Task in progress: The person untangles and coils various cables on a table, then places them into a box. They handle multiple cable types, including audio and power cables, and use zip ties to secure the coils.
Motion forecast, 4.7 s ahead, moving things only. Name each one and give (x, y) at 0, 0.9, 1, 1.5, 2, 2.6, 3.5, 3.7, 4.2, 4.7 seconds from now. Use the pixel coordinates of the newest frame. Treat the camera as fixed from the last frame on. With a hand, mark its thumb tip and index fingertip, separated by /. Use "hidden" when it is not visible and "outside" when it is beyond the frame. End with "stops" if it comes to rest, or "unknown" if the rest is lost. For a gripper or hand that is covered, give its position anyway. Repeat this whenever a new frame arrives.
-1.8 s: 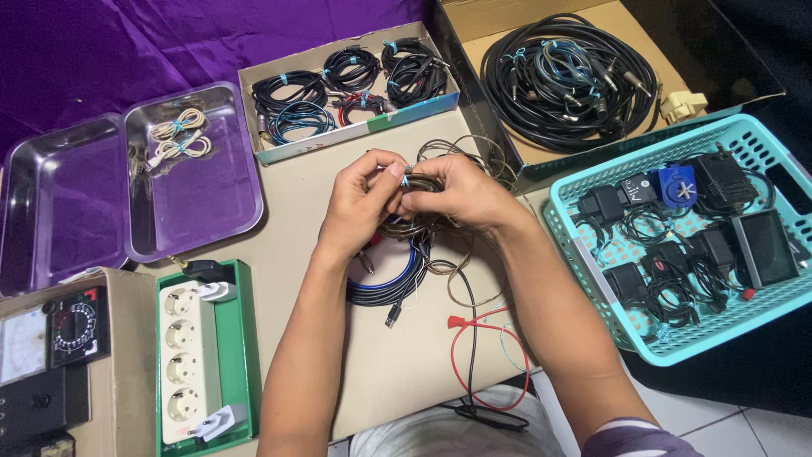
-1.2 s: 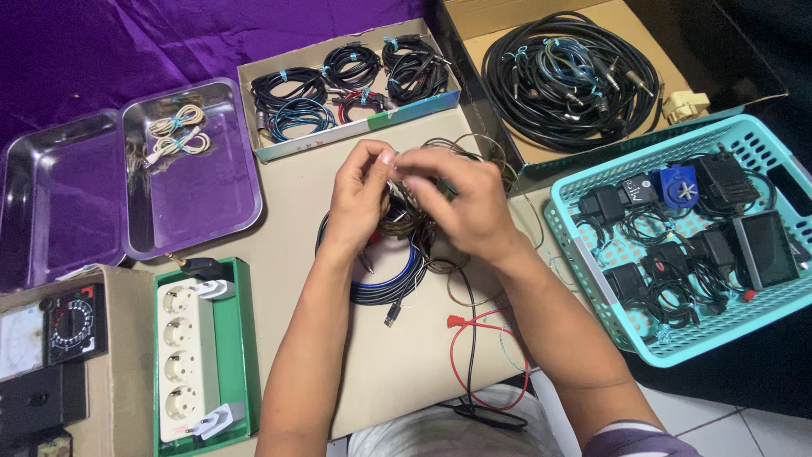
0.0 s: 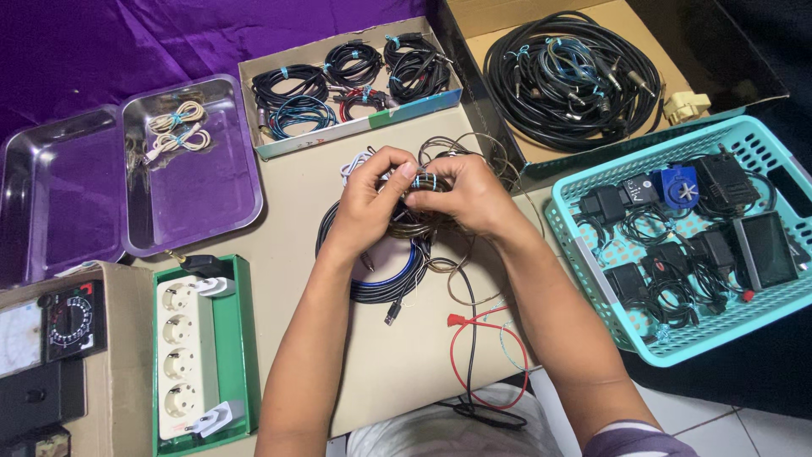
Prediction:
coiled brown audio cable: (416, 213) (421, 219) (423, 217) (428, 212) (428, 209) (416, 213) (351, 183) stops
light blue cable tie: (421, 182) (423, 184) (425, 180) (433, 176) (429, 173) (416, 177) (348, 162) stops
left hand: (411, 168)/(413, 173) (416, 173)/(421, 179) (418, 170)/(425, 175) (417, 177)/(432, 171) (413, 176)/(426, 162) (407, 170)/(411, 167) (334, 152)/(336, 150) stops
right hand: (410, 201)/(414, 195) (428, 175)/(419, 159) (429, 171)/(423, 159) (433, 172)/(423, 155) (431, 170)/(421, 153) (422, 172)/(412, 157) (353, 151)/(355, 141) (351, 147)/(350, 139) stops

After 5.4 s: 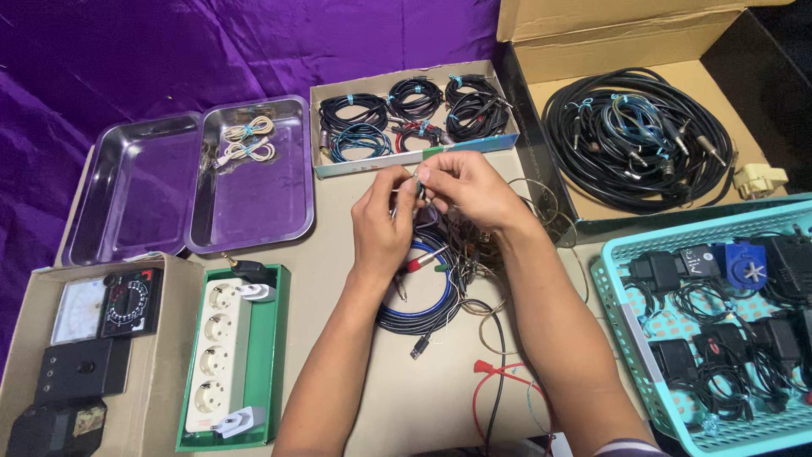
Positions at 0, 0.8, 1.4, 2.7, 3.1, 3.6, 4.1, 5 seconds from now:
coiled brown audio cable: (421, 211) (411, 214) (415, 215) (414, 233) (410, 223) (414, 230) (412, 227) (424, 226)
light blue cable tie: (419, 188) (413, 183) (410, 185) (413, 213) (412, 202) (412, 211) (407, 203) (423, 205)
left hand: (412, 181)/(410, 176) (385, 184)/(403, 182) (397, 181)/(409, 181) (405, 202)/(412, 201) (394, 183)/(396, 187) (402, 201)/(401, 196) (400, 195)/(399, 195) (418, 197)/(415, 188)
right hand: (421, 173)/(421, 189) (422, 171)/(426, 184) (425, 184)/(419, 178) (420, 209)/(415, 197) (412, 201)/(406, 189) (421, 205)/(413, 196) (410, 191)/(414, 181) (427, 193)/(427, 194)

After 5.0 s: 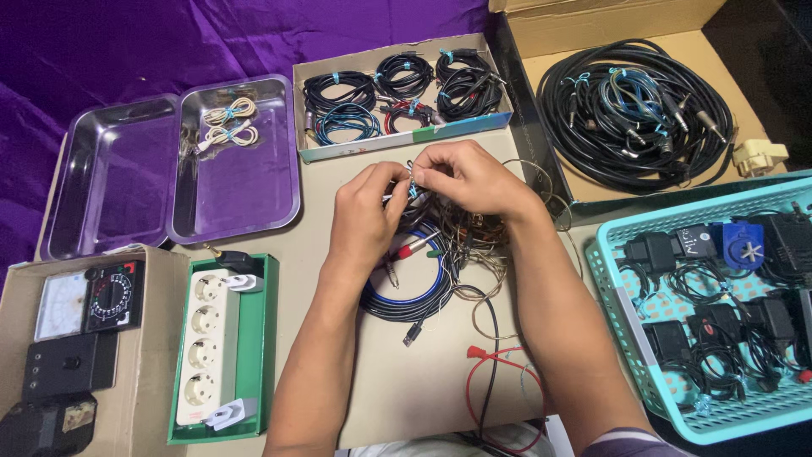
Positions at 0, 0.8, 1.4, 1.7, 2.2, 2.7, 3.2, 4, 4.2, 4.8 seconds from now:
coiled brown audio cable: (414, 212) (412, 208) (411, 211) (412, 213) (398, 201) (383, 190) (400, 126) (408, 107) stops
light blue cable tie: (412, 190) (406, 190) (407, 187) (409, 189) (395, 171) (373, 161) (384, 98) hidden hidden (416, 106)
left hand: (406, 182)/(404, 173) (403, 182)/(401, 177) (397, 182)/(392, 182) (399, 188)/(392, 188) (384, 183)/(387, 166) (368, 170)/(376, 176) (379, 130)/(383, 102) (380, 108)/(387, 102) (386, 114)/(388, 101) (405, 139)/(405, 130)
right hand: (417, 178)/(417, 178) (408, 171)/(414, 175) (419, 176)/(430, 172) (423, 181)/(431, 173) (413, 184)/(410, 178) (413, 175)/(398, 164) (431, 115)/(427, 99) (443, 92)/(433, 80) (444, 93)/(434, 92) (462, 98)/(462, 92)

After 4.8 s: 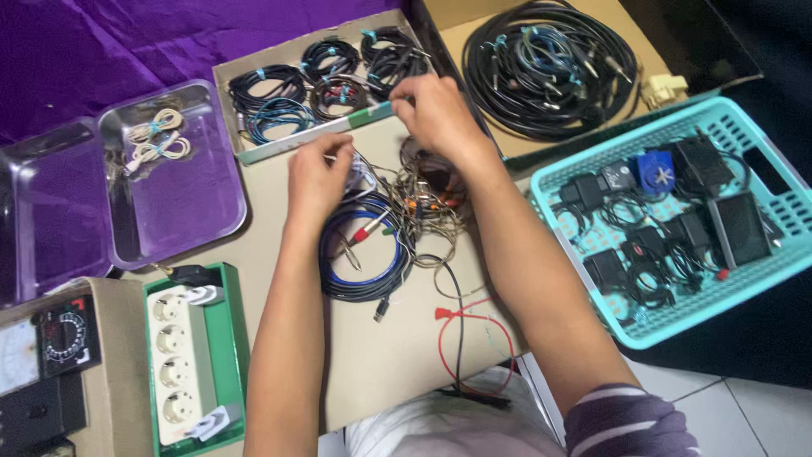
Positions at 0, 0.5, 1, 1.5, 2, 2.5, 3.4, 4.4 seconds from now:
red cable: (475, 347) (475, 347) (475, 347) (471, 350) (427, 257) (398, 242) (357, 91) (326, 114)
tangled thin beige audio cable: (425, 203) (466, 212) (445, 205) (363, 204) (372, 221) (343, 214) stops
left hand: (349, 149)/(348, 141) (464, 272)/(453, 219) (409, 223)/(410, 216) (328, 206)/(322, 200) (355, 238)/(329, 192) (351, 214)/(354, 209) (316, 212)/(335, 219) (226, 167)/(258, 184)
right hand: (396, 105)/(395, 99) (486, 259)/(485, 250) (509, 293)/(510, 283) (468, 345)/(471, 335) (429, 246)/(429, 234) (388, 212)/(374, 198) (446, 103)/(456, 101) (414, 138)/(423, 127)

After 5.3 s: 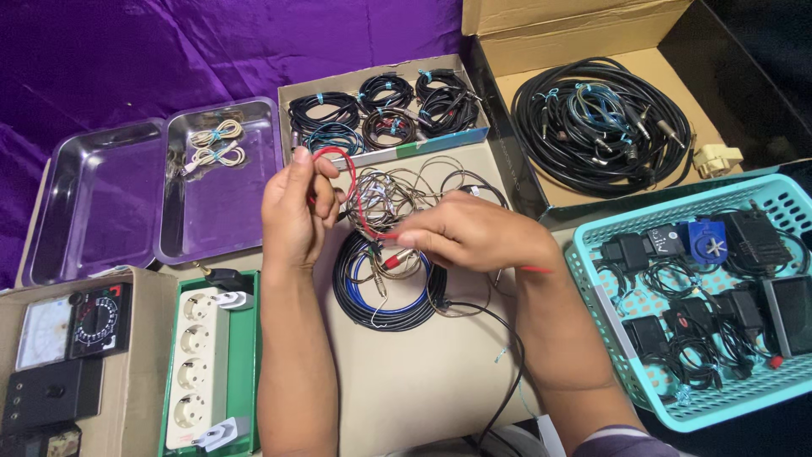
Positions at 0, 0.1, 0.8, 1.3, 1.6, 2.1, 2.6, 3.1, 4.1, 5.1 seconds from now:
red cable: (355, 197) (360, 189) (396, 193) (393, 199) (406, 219) (398, 204) (390, 196) (358, 172) (386, 211) (386, 200)
left hand: (296, 152)/(330, 172) (319, 156)/(346, 180) (360, 162)/(387, 183) (381, 174)/(397, 176) (388, 198)/(399, 205) (381, 171)/(399, 183) (358, 166)/(382, 184) (316, 162)/(332, 172) (374, 179)/(390, 198) (370, 174)/(381, 170)
right hand: (404, 239)/(403, 246) (400, 225)/(400, 218) (408, 146)/(418, 160) (398, 171)/(396, 168) (396, 187)/(395, 178) (395, 163)/(386, 159) (392, 164)/(378, 155) (417, 160)/(421, 152) (381, 192)/(393, 186) (393, 174)/(390, 166)

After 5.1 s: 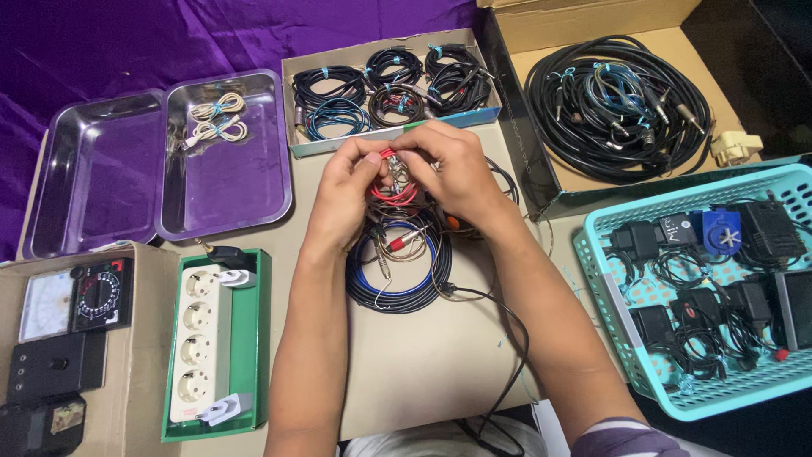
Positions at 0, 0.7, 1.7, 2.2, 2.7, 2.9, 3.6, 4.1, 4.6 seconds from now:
red cable: (393, 180) (398, 168) (395, 168) (384, 173) (355, 175) (348, 168) (404, 182) (425, 189) (486, 233)
thin black cable: (524, 353) (524, 353) (528, 379) (572, 348) (481, 237) (454, 204) (477, 191) stops
light blue cable tie: (507, 342) (507, 342) (507, 342) (507, 342) (507, 342) (507, 342) (507, 342) (523, 330) (520, 288)
left hand: (377, 153)/(389, 149) (370, 139)/(377, 132) (378, 142)/(383, 146) (368, 145)/(373, 149) (335, 145)/(343, 149) (327, 143)/(334, 145) (392, 153)/(398, 157) (416, 168)/(423, 170) (478, 211)/(482, 212)
right hand: (402, 153)/(399, 144) (402, 145)/(395, 134) (491, 287)/(493, 269) (597, 96)/(575, 104) unknown

